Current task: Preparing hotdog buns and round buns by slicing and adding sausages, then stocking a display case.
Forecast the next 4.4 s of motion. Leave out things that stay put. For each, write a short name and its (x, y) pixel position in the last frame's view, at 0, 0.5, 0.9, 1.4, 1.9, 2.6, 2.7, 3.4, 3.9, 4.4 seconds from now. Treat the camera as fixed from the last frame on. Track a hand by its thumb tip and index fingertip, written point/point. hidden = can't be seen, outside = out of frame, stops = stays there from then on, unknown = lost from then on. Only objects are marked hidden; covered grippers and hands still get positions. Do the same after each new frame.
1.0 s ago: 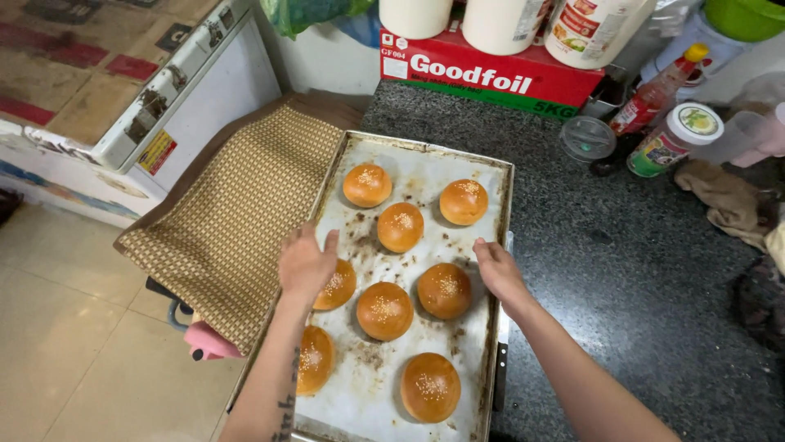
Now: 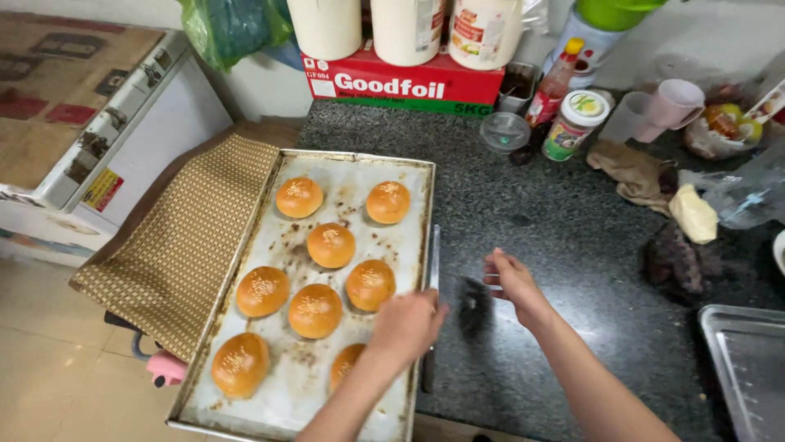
long bread knife with dark handle: (433, 301) (426, 306) (336, 387) outside (403, 403) (526, 383) (527, 378) (532, 379) (535, 384) (540, 410)
round sesame bun: (348, 368) (348, 368) (348, 368) (337, 363) (532, 348) (559, 365) stops
left hand: (435, 309)/(425, 304) (425, 338)/(411, 313) (350, 403)/(343, 389) outside outside outside outside outside outside outside
right hand: (498, 251)/(485, 261) (527, 280)/(516, 284) (425, 322)/(419, 295) (350, 387)/(318, 339) (518, 357)/(545, 316) (563, 383)/(565, 335) (557, 382)/(559, 333) stops

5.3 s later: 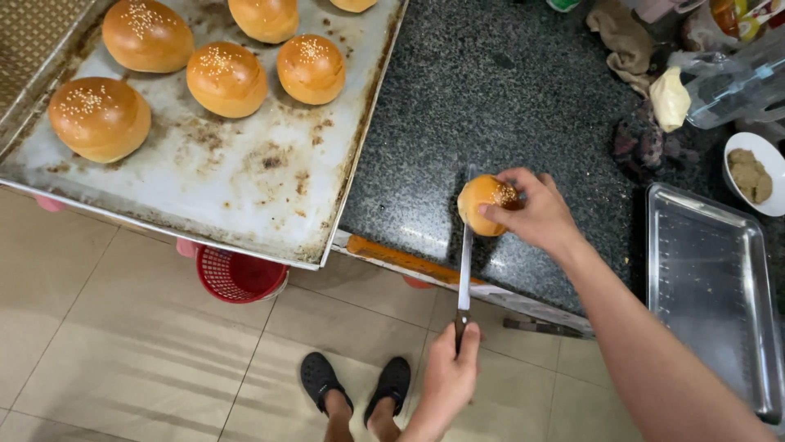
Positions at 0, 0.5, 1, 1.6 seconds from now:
long bread knife with dark handle: (466, 260) (471, 246) (475, 238) (480, 273)
left hand: (474, 322)/(477, 338) (477, 308)/(480, 324) (480, 294)/(484, 308) (483, 331)/(489, 346)

